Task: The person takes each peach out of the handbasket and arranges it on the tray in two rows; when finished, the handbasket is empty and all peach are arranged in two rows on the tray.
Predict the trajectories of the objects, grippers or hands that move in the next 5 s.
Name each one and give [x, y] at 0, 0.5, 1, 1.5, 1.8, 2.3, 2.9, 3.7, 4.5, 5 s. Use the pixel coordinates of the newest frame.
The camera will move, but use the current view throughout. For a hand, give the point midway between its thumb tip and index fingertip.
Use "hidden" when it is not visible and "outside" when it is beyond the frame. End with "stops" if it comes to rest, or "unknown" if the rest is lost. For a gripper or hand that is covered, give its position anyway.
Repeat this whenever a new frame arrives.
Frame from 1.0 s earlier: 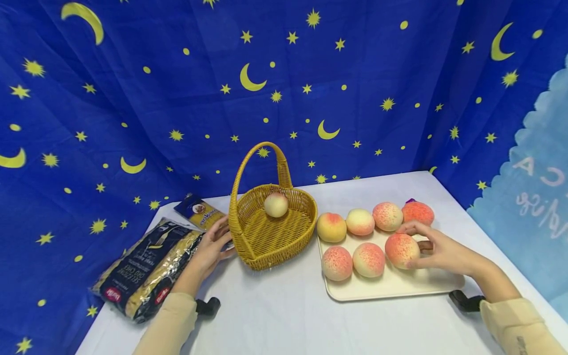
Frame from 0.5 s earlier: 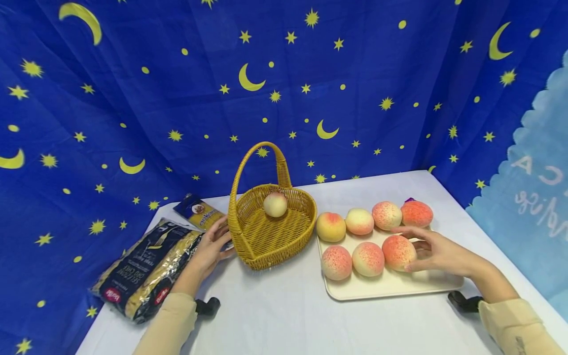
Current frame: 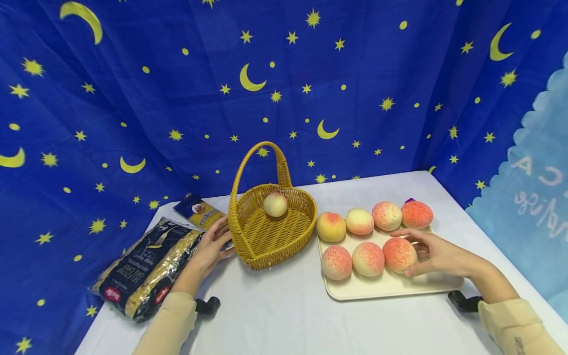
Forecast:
pale yellow-pink peach: [275, 204] [275, 204] [275, 204] [275, 204] [275, 204] [275, 204] [275, 205] [271, 214] [270, 218] [281, 207]
right hand: [397, 253] [402, 252] [394, 224] [324, 197] [289, 195] [267, 195] [263, 199] [261, 213] [260, 219] [272, 206]

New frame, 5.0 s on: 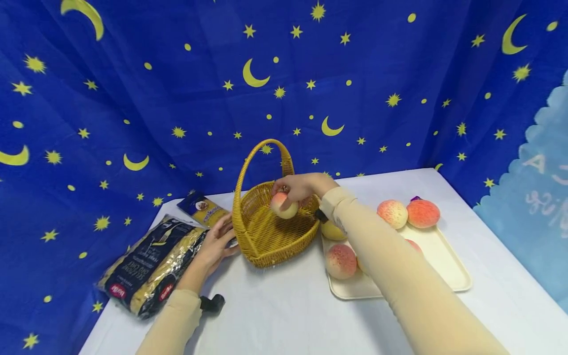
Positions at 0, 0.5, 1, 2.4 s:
pale yellow-pink peach: [284, 205] [314, 184] [366, 166] [452, 237]
right hand: [275, 205] [306, 183] [358, 163] [450, 231]

